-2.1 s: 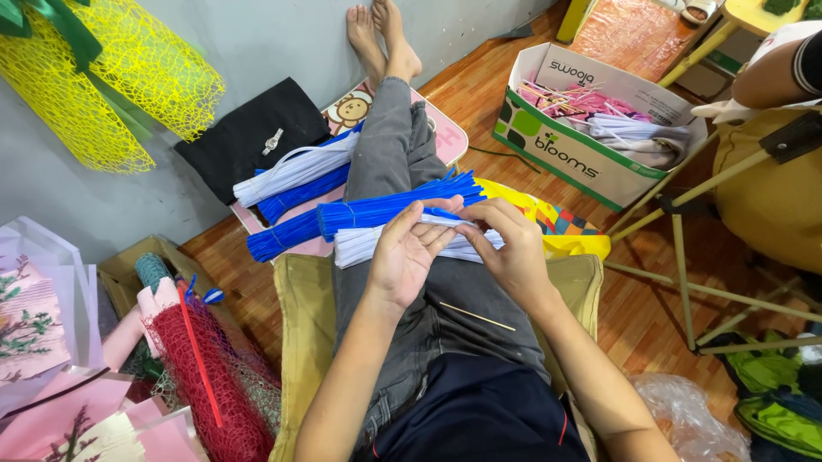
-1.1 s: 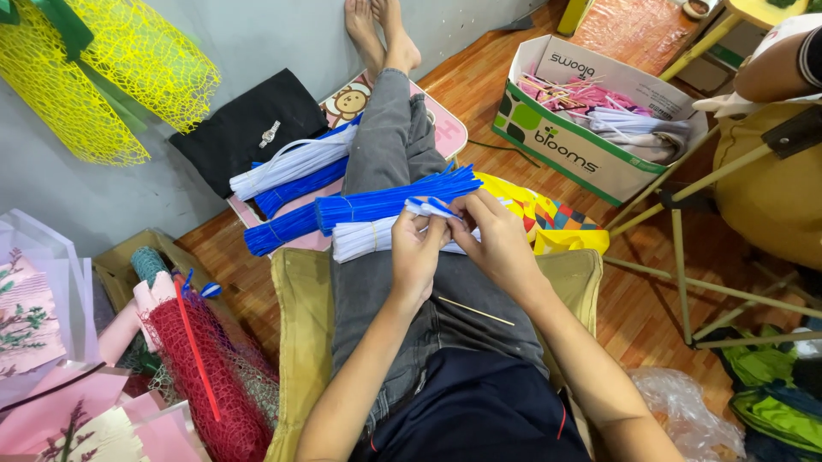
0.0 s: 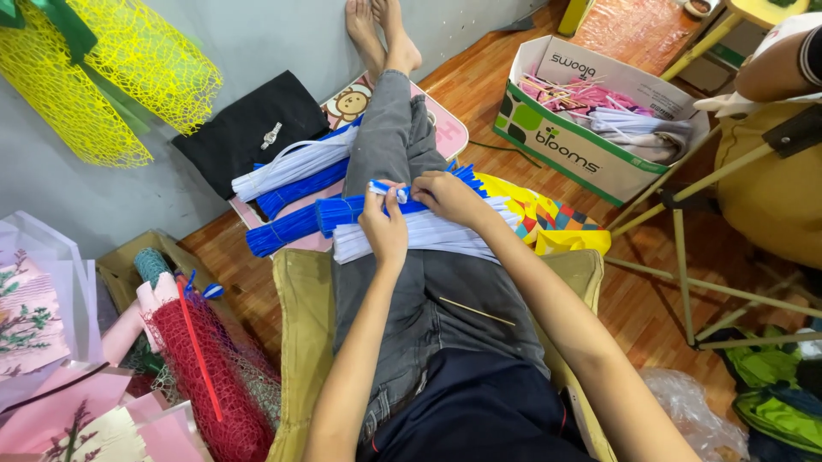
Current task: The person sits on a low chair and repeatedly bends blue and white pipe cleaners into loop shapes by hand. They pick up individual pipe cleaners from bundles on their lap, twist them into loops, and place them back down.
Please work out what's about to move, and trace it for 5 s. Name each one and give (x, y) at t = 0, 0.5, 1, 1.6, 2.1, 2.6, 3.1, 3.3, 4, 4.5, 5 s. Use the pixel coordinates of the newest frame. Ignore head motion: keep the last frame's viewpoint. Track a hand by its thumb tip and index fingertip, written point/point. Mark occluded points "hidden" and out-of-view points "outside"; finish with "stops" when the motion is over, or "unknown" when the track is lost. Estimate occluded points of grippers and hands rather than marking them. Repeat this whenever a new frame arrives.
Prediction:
folded blue and white pipe cleaner bunch: (388, 191) (381, 192) (383, 192) (385, 192) (384, 193) (383, 194) (463, 237) (474, 257) (469, 246) (410, 219) (293, 237)
single blue pipe cleaner: hidden hidden hidden hidden hidden (456, 191) (504, 282) (487, 267) (475, 267) (421, 232) (334, 235)
left hand: (390, 184)/(396, 184) (385, 189)/(388, 187) (386, 188)/(389, 186) (388, 189)/(390, 186) (388, 191)/(390, 188) (386, 191)/(389, 189) (469, 242)/(470, 225) (488, 265)/(495, 263) (466, 259)/(474, 238) (409, 212)/(429, 214) (273, 239)/(295, 221)
right hand: (413, 197)/(416, 197) (413, 210)/(413, 202) (413, 208)/(413, 201) (413, 213)/(415, 204) (407, 200)/(409, 198) (458, 193)/(460, 192) (511, 282)/(506, 285) (501, 267)/(499, 268) (472, 272)/(487, 270) (512, 227)/(500, 213) (420, 283)/(420, 283)

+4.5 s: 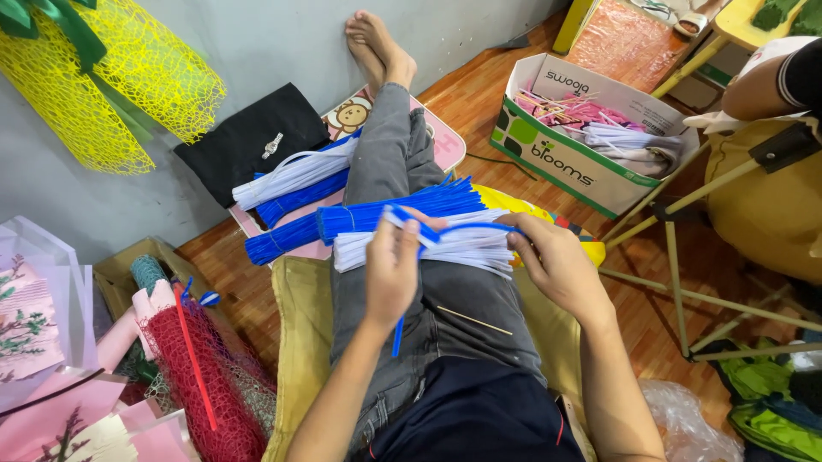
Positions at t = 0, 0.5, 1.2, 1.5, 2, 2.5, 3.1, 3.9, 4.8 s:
folded blue and white pipe cleaner bunch: (411, 226) (300, 242) (292, 251) (297, 227) (317, 221) (351, 227) (398, 237) (414, 227) (433, 332)
single blue pipe cleaner: (421, 239) (338, 241) (337, 245) (341, 246) (356, 250) (399, 264) (454, 287) (478, 276) (455, 292)
left hand: (410, 219)/(429, 222) (281, 243)/(301, 226) (276, 255)/(289, 233) (280, 218)/(304, 212) (302, 207)/(318, 208) (337, 206)/(355, 209) (388, 220)/(404, 225) (434, 230)/(435, 225) (459, 312)/(457, 310)
right hand: (509, 234)/(497, 222) (420, 289)/(419, 289) (410, 293)/(406, 292) (426, 281)/(425, 280) (423, 302)/(425, 317) (476, 242)/(469, 235) (432, 272)/(417, 272) (449, 255)/(444, 256) (458, 290)/(426, 265)

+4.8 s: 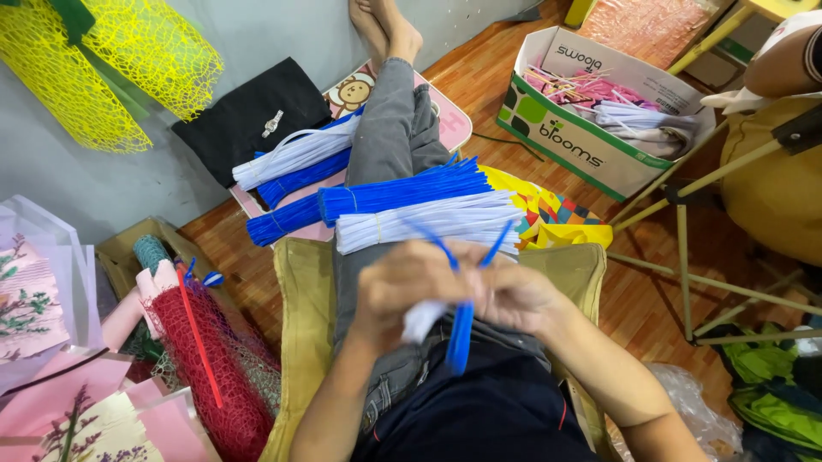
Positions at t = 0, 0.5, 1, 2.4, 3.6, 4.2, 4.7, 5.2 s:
folded blue and white pipe cleaner bunch: (439, 321) (393, 209) (407, 215) (483, 199) (473, 200) (417, 200) (465, 221) (488, 233)
single blue pipe cleaner: (462, 280) (436, 227) (453, 239) (457, 249) (446, 251) (387, 226) (424, 233) (452, 248)
left hand: (467, 301)/(466, 299) (428, 206)/(413, 220) (447, 208)/(433, 217) (463, 224)/(462, 211) (463, 223)/(463, 221) (419, 207)/(427, 204) (468, 228)/(464, 220) (481, 248)/(472, 247)
right hand: (465, 276)/(432, 250) (460, 246)/(445, 242) (452, 229)/(448, 230) (483, 203)/(491, 191) (496, 181)/(498, 180) (476, 211)/(477, 207) (462, 222)/(463, 210) (467, 207)/(458, 199)

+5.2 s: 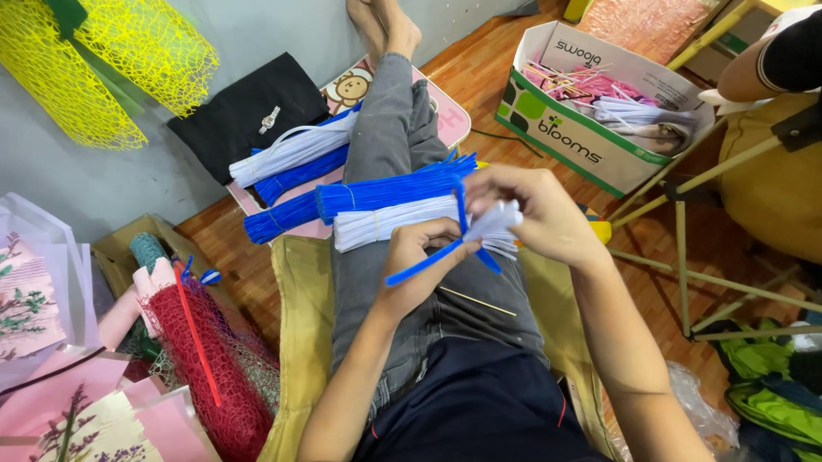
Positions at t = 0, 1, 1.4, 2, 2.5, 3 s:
folded blue and white pipe cleaner bunch: (488, 231) (431, 210) (417, 199) (400, 196) (433, 222) (454, 238)
single blue pipe cleaner: (452, 246) (405, 222) (398, 214) (383, 187) (433, 200) (478, 223)
thin wooden stick: (478, 300) (478, 300) (478, 300) (469, 297) (514, 260) (564, 153)
left hand: (481, 246)/(472, 245) (434, 210)/(426, 206) (416, 203)/(412, 201) (393, 193)/(390, 179) (425, 211)/(427, 203) (456, 233)/(458, 231)
right hand: (467, 205)/(458, 197) (485, 207)/(502, 200) (511, 171)/(478, 174) (472, 302)/(475, 290) (510, 263)/(507, 266) (567, 167)/(566, 156)

